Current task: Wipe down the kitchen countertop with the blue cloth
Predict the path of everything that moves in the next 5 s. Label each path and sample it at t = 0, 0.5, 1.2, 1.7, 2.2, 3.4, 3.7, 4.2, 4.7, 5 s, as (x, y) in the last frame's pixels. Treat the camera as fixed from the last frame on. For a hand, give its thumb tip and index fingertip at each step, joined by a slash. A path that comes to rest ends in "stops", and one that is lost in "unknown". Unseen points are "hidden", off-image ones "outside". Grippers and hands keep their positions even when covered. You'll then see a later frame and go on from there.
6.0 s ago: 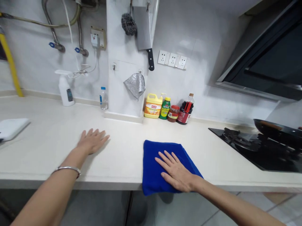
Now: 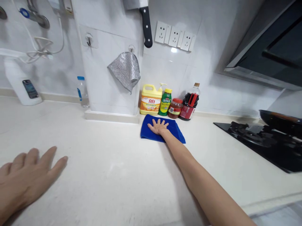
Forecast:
blue cloth: (161, 129) (159, 131) (171, 166) (172, 181) (179, 165) (176, 132) (187, 132) (214, 139) (241, 153) (244, 161)
right hand: (148, 124)/(154, 120) (144, 128)/(147, 122) (150, 162)/(155, 145) (181, 177)/(174, 158) (186, 162)/(180, 147) (182, 131)/(180, 125) (194, 132)/(190, 126) (220, 137)/(215, 131) (247, 152)/(240, 143) (251, 159)/(243, 149)

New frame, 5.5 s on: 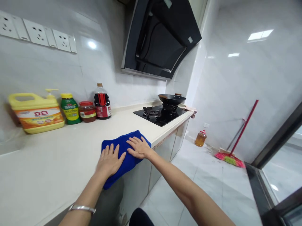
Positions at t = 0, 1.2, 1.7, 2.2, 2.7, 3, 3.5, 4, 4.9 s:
blue cloth: (124, 154) (144, 138) (142, 130) (138, 136) (119, 151) (92, 169) (36, 202) (43, 174) (73, 146)
left hand: (124, 154)/(117, 145) (145, 134)/(137, 129) (143, 127)/(137, 124) (138, 133)/(132, 130) (119, 149)/(112, 143) (89, 167)/(81, 157) (35, 197)/(28, 181) (38, 170)/(27, 164) unknown
right hand: (127, 150)/(127, 142) (145, 132)/(143, 129) (144, 125)/(143, 122) (140, 133)/(140, 128) (121, 147)/(120, 140) (92, 164)/(94, 154) (38, 193)/(39, 178) (39, 170)/(38, 162) (71, 143)/(73, 137)

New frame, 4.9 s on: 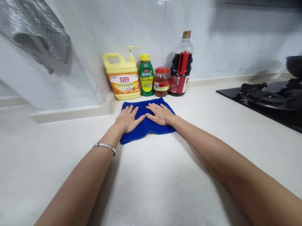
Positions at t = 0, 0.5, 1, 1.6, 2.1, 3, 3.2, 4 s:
blue cloth: (145, 119) (154, 136) (191, 172) (171, 173) (150, 128) (210, 125) (217, 145) (109, 155)
right hand: (144, 116)/(145, 108) (156, 135)/(154, 121) (196, 168)/(185, 146) (147, 179)/(153, 145) (131, 132)/(138, 117) (194, 125)/(196, 115) (200, 145)/(198, 129) (80, 161)/(101, 137)

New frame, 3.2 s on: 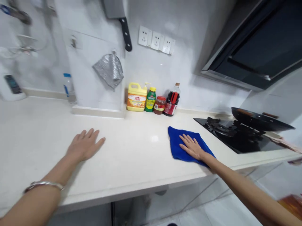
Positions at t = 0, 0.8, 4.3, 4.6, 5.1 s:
blue cloth: (189, 146) (124, 141) (216, 144) (209, 137) (186, 128)
left hand: (103, 138)/(97, 130) outside unknown
right hand: (180, 145)/(180, 136) (108, 140)/(118, 130) (207, 140)/(207, 135) (199, 132)/(203, 129) (177, 123)/(181, 122)

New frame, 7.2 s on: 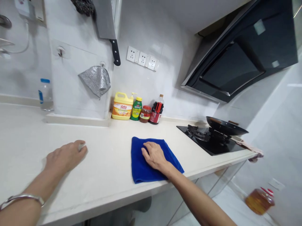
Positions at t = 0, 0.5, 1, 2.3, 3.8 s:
blue cloth: (153, 159) (155, 161) (183, 150) (128, 164) (160, 137)
right hand: (142, 149)/(142, 146) (144, 166)/(142, 151) (175, 148)/(176, 143) (113, 172)/(115, 153) (151, 133)/(156, 130)

